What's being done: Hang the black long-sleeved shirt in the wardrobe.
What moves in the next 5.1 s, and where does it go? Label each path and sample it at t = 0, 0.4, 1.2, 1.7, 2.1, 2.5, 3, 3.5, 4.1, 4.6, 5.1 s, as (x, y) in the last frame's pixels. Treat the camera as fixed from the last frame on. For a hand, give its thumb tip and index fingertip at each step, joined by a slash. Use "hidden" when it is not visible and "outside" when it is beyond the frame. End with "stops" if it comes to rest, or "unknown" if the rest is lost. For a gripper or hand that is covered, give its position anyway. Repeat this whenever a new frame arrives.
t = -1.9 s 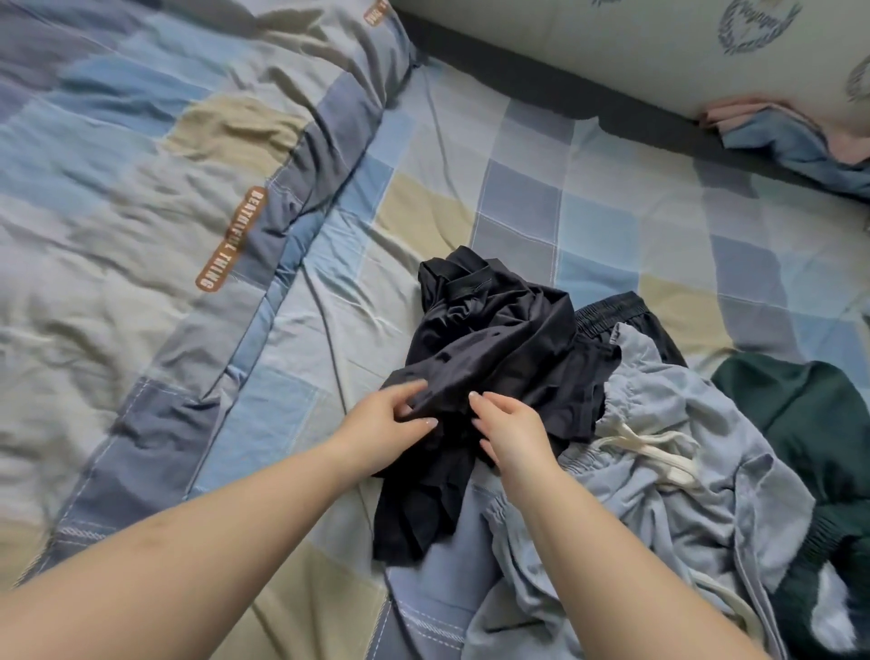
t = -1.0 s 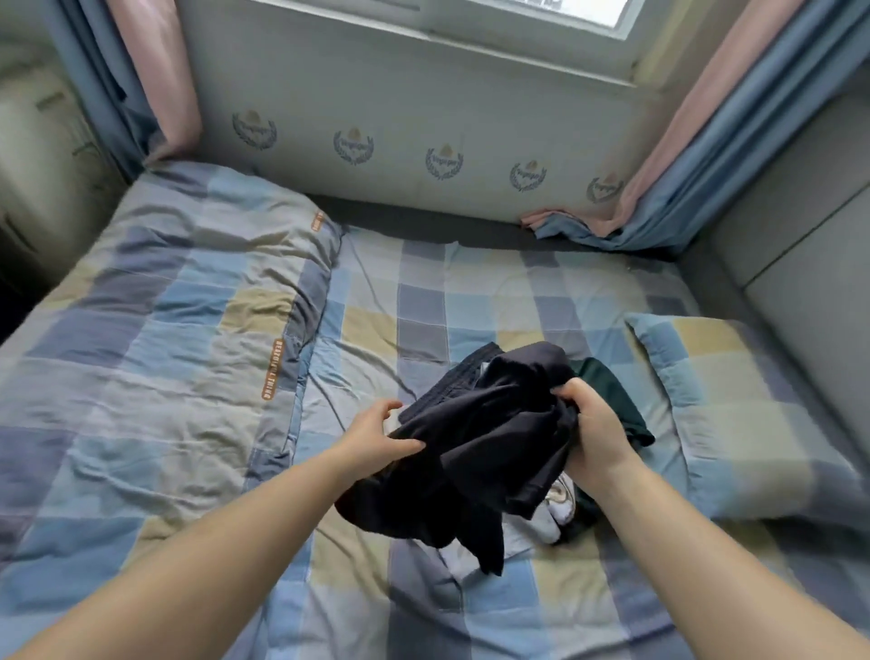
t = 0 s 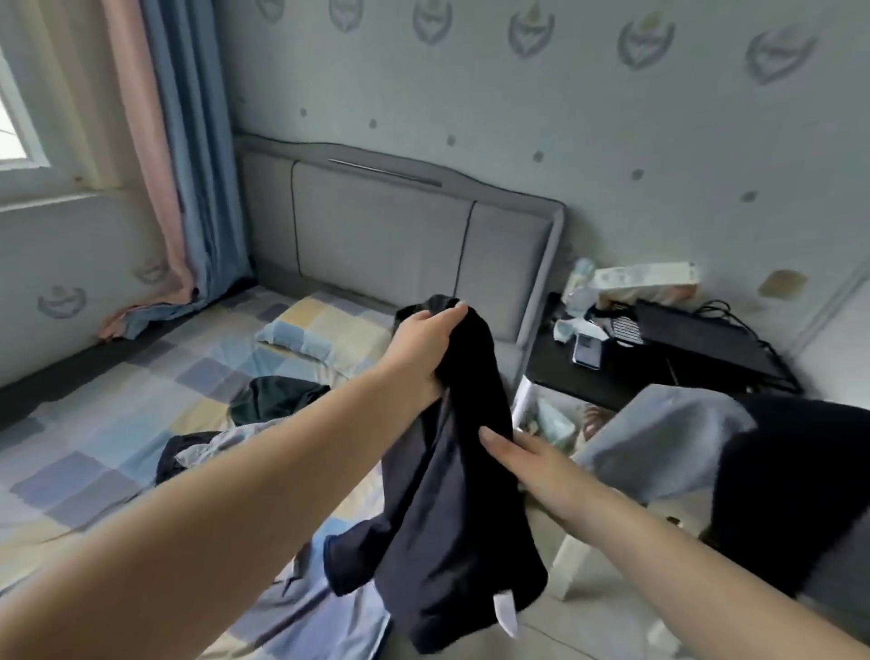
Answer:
black long-sleeved shirt: (449, 490) (758, 556) outside outside outside outside outside outside outside outside outside
left hand: (471, 305)/(473, 320) (857, 382)/(860, 369) outside outside outside outside unknown
right hand: (473, 433)/(464, 436) (833, 423)/(823, 422) outside outside outside unknown

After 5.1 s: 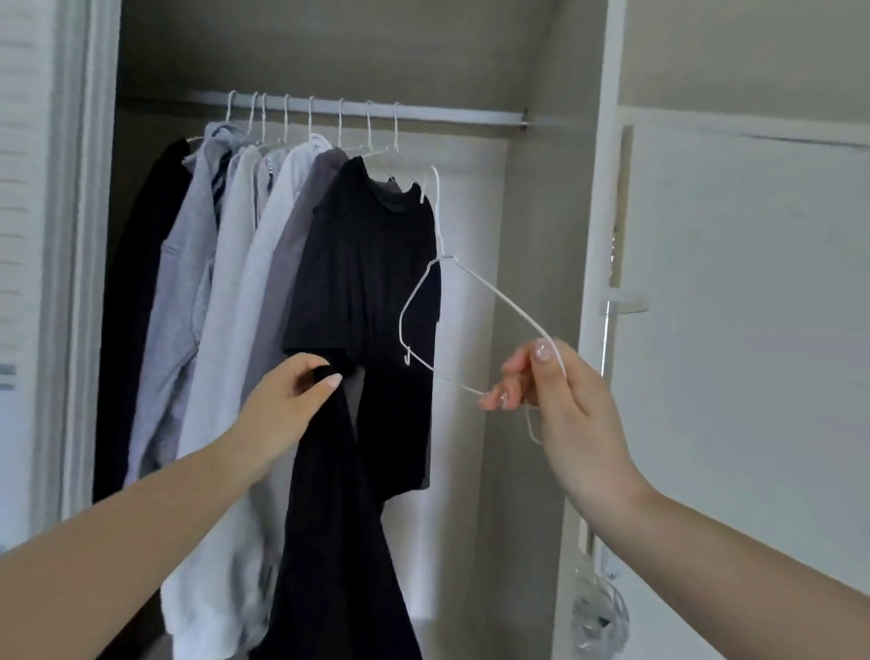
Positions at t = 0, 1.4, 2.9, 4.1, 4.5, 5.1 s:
black long-sleeved shirt: (333, 544) outside outside outside (444, 480) (429, 293)
white wire hanger: (462, 320) outside outside (543, 555) (420, 241) (400, 158)
left hand: (337, 372)/(338, 376) (306, 531)/(311, 530) (284, 636)/(316, 625) (445, 511)/(496, 503) (438, 357)/(427, 304) (428, 255)/(413, 212)
right hand: (535, 338)/(503, 379) (723, 631)/(617, 566) outside (470, 581)/(439, 501) (419, 314)/(416, 275) (418, 177)/(415, 177)

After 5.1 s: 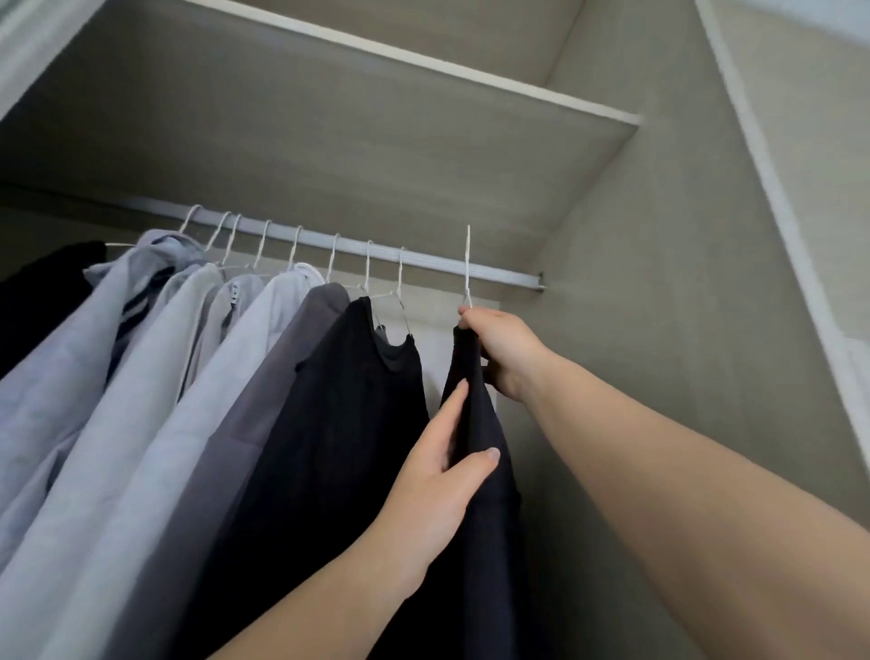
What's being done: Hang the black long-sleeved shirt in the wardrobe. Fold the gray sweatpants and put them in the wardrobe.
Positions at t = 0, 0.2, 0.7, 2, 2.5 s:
black long-sleeved shirt: (483, 517) (462, 481) (432, 517) hidden hidden
white wire hanger: (468, 299) (446, 297) (433, 319) hidden hidden
left hand: (491, 451)/(471, 380) (458, 433)/(442, 367) (413, 481)/(413, 411) unknown
right hand: (456, 329)/(457, 328) (438, 318)/(436, 320) (425, 337)/(424, 338) unknown

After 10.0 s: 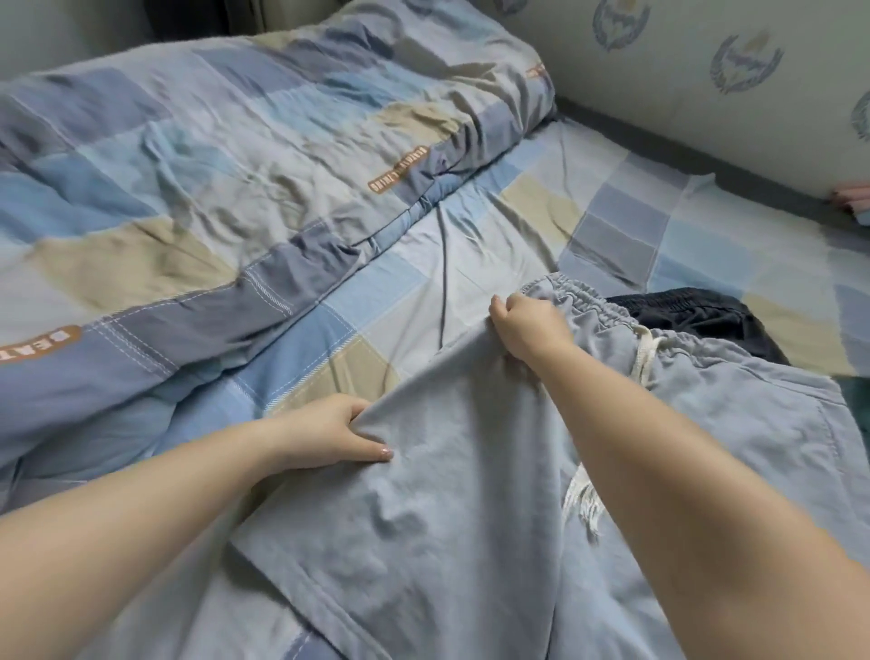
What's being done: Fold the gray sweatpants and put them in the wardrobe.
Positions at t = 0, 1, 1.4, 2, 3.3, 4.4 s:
gray drawstring sweatpants: (557, 476) (740, 615) (740, 634) (744, 649) outside outside
left hand: (392, 454)/(385, 443) outside outside outside (722, 627)/(695, 633) outside
right hand: (499, 297)/(509, 315) (857, 544)/(830, 487) outside/(847, 631) outside outside outside

